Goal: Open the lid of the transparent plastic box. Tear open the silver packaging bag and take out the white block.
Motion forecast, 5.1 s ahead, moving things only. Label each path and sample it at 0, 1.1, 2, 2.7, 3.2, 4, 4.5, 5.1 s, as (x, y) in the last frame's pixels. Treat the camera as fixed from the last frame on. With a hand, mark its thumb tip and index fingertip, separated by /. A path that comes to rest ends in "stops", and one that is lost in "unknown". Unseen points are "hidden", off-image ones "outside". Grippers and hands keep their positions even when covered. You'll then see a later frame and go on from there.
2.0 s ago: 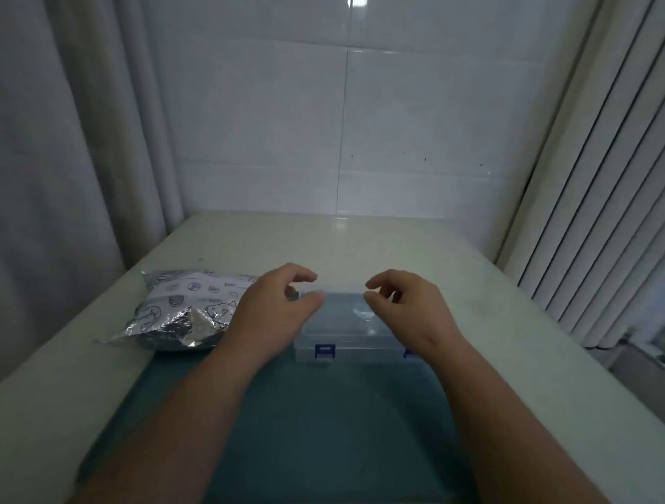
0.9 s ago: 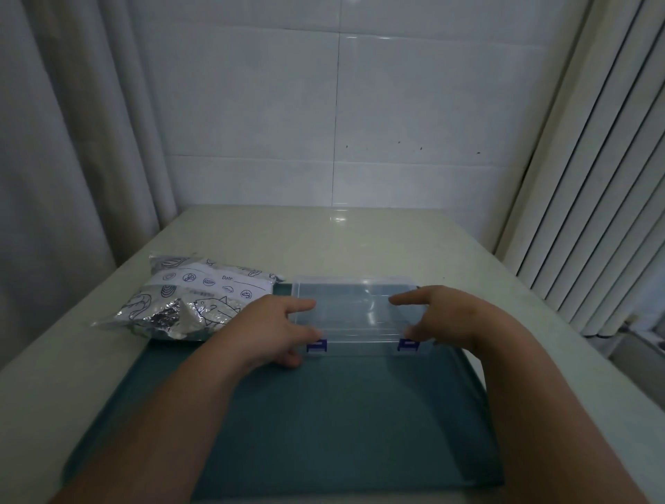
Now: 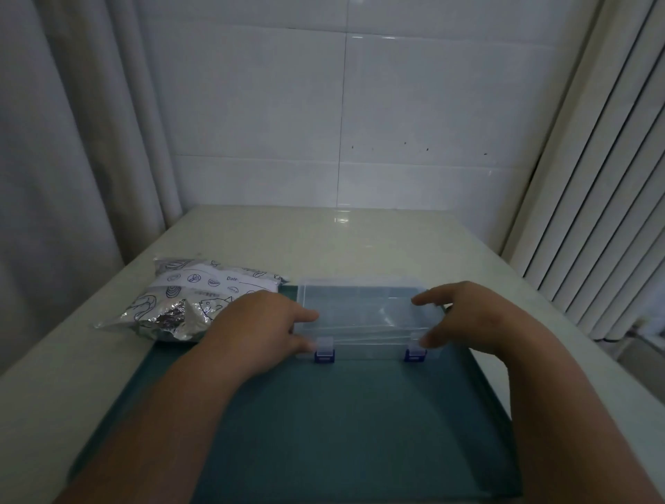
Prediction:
transparent plastic box with blue latches: (366, 322) (346, 328) stops
silver printed foil bag: (197, 299) (197, 299) (187, 286) (290, 268) (315, 237) (300, 248) (299, 251) (288, 260)
left hand: (318, 335)/(321, 299) (323, 319)/(319, 291) (253, 306)/(258, 302) (257, 281)/(282, 274) (318, 295)/(311, 275) (300, 273)/(300, 279) (290, 273)/(297, 274) (230, 237)/(239, 231)
right hand: (418, 344)/(409, 300) (382, 311)/(373, 300) (357, 313)/(337, 300) (354, 285)/(346, 278) (347, 276)/(326, 263) (326, 272)/(324, 268) (317, 273)/(317, 256) (366, 252)/(367, 252)

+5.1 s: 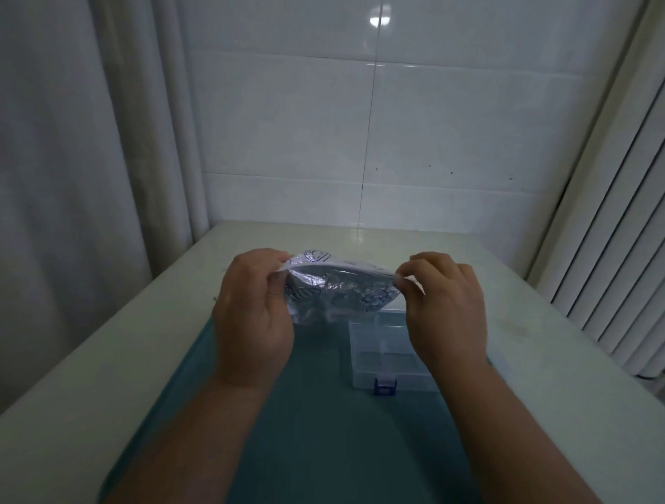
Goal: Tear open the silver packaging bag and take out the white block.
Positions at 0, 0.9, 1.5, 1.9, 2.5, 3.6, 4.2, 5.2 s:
silver printed foil bag: (335, 286) (307, 288) (286, 279) (278, 297) (279, 312) (277, 303) (275, 294) (277, 287)
left hand: (274, 259)/(281, 254) (234, 250)/(246, 262) (246, 263)/(255, 274) (247, 275)/(251, 264) (250, 244)/(259, 254) (229, 249)/(244, 262) (250, 265)/(255, 267) (250, 283)/(235, 268)
right hand: (399, 277)/(400, 276) (362, 303)/(353, 300) (347, 305)/(363, 292) (325, 275)/(338, 270) (318, 282)/(323, 278) (306, 295)/(324, 271) (309, 286)/(321, 307) (317, 300)/(326, 285)

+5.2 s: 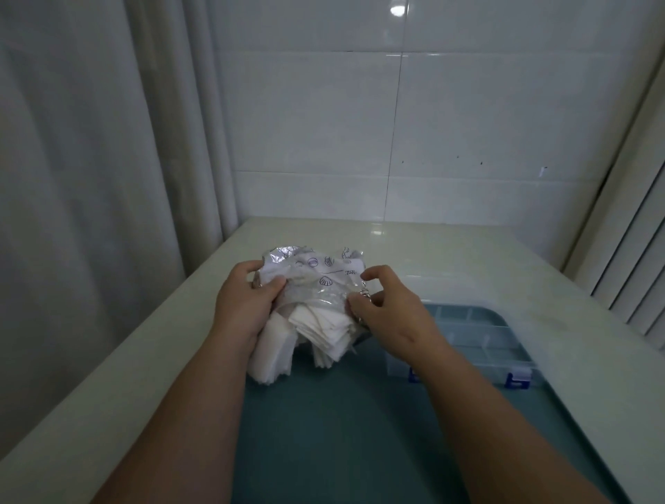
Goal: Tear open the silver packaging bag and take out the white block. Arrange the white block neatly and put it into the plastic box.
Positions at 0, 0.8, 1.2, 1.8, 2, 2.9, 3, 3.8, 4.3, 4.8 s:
stack of white cotton pads: (325, 325) (386, 427) (386, 427) (386, 430) (383, 435) (399, 303) (396, 296) (385, 290) stops
stack of white cotton pads: hidden (338, 341) (345, 354) stops
left hand: (284, 277)/(270, 262) (279, 269)/(263, 265) (297, 275)/(303, 274) (331, 322)/(344, 325) (330, 322)/(345, 326) (335, 296)/(346, 286) (343, 277)/(349, 266) (361, 290)/(365, 277) (362, 272)/(366, 260) (365, 297)/(358, 261)
right hand: (351, 293)/(359, 278) (362, 293)/(360, 276) (384, 294)/(379, 292) (371, 405)/(350, 368) (385, 433)/(358, 379) (404, 303)/(401, 299) (404, 295)/(404, 284) (405, 279)/(407, 271) (399, 291)/(402, 292) (402, 278)/(400, 268)

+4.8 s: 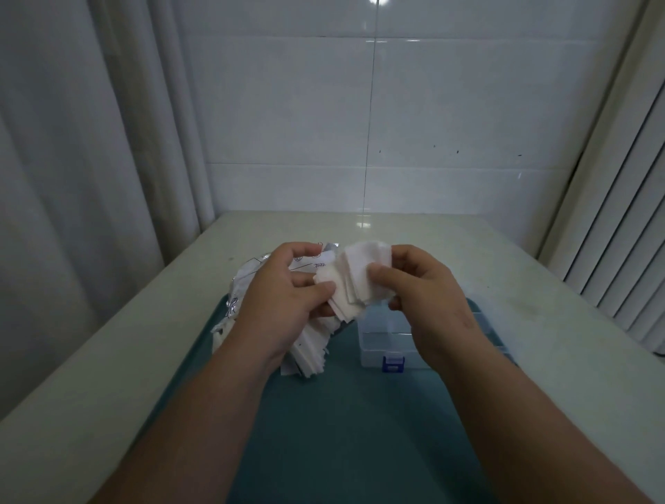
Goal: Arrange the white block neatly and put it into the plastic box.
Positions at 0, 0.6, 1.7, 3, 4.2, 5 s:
stack of white cotton pads: (354, 279) (353, 293) (372, 302) (374, 324) (365, 285) (363, 298)
left hand: (334, 286)/(326, 250) (338, 285)/(335, 245) (353, 267)/(362, 274) (354, 286)/(365, 302) (344, 249)/(361, 259) (385, 296)/(374, 265)
right hand: (371, 266)/(369, 255) (359, 281)/(358, 264) (386, 303)/(385, 295) (370, 345)/(373, 329) (379, 293)/(391, 281) (358, 338)/(355, 232)

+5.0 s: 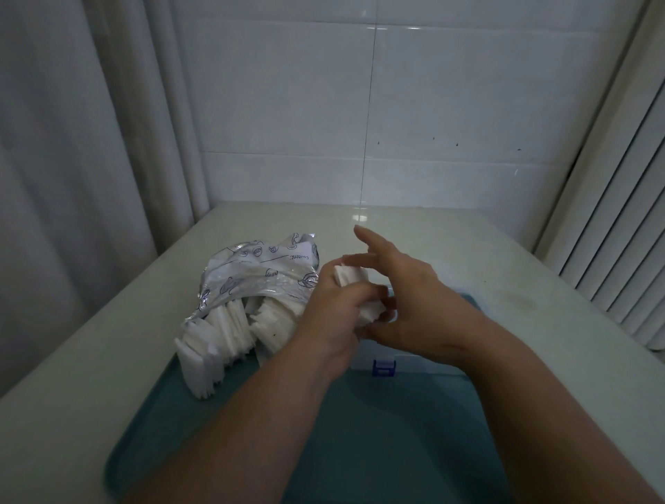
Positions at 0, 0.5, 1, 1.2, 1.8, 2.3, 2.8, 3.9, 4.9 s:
stack of white cotton pads: (361, 291) (363, 291) (359, 289) (356, 289) (376, 289) (378, 268) (373, 298) (375, 314) (371, 319)
left hand: (383, 288)/(372, 257) (384, 277)/(381, 254) (388, 287)/(376, 252) (386, 295)/(373, 251) (385, 301)/(361, 248) (360, 275)/(357, 269) (360, 288)/(363, 273) (355, 304)/(362, 305) (314, 295)/(349, 295)
right hand: (355, 331)/(353, 223) (352, 323)/(355, 224) (356, 321)/(355, 225) (363, 322)/(353, 231) (381, 285)/(384, 241) (388, 261)/(401, 252) (385, 288)/(371, 285) (391, 307)/(376, 311) (400, 291)/(373, 291)

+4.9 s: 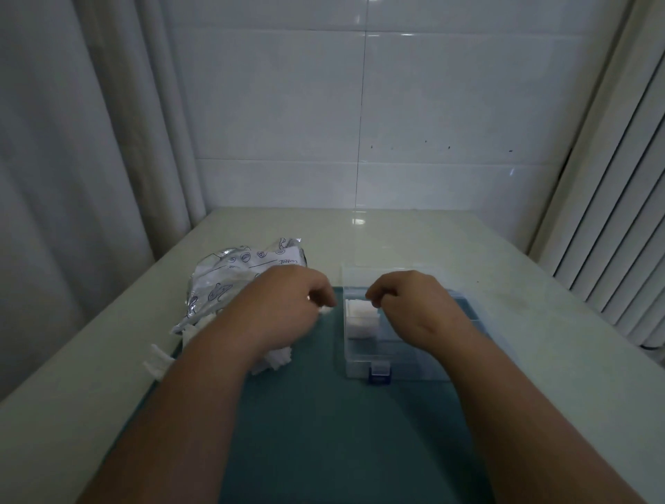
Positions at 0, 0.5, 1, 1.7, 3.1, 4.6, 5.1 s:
stack of white cotton pads: (273, 356) (280, 343) (294, 341) (325, 291) (350, 277) (349, 281) (350, 291)
left hand: (304, 299)/(340, 298) (268, 340)/(290, 309) (295, 317)/(301, 312) (313, 273)/(315, 254) (346, 281)/(323, 246) (346, 286)/(334, 250) (332, 293)/(333, 253)
right hand: (391, 292)/(365, 293) (383, 296)/(358, 296) (381, 294)/(357, 294) (334, 295)/(349, 271) (372, 258)/(373, 253) (356, 266)/(367, 271) (355, 292)/(363, 268)

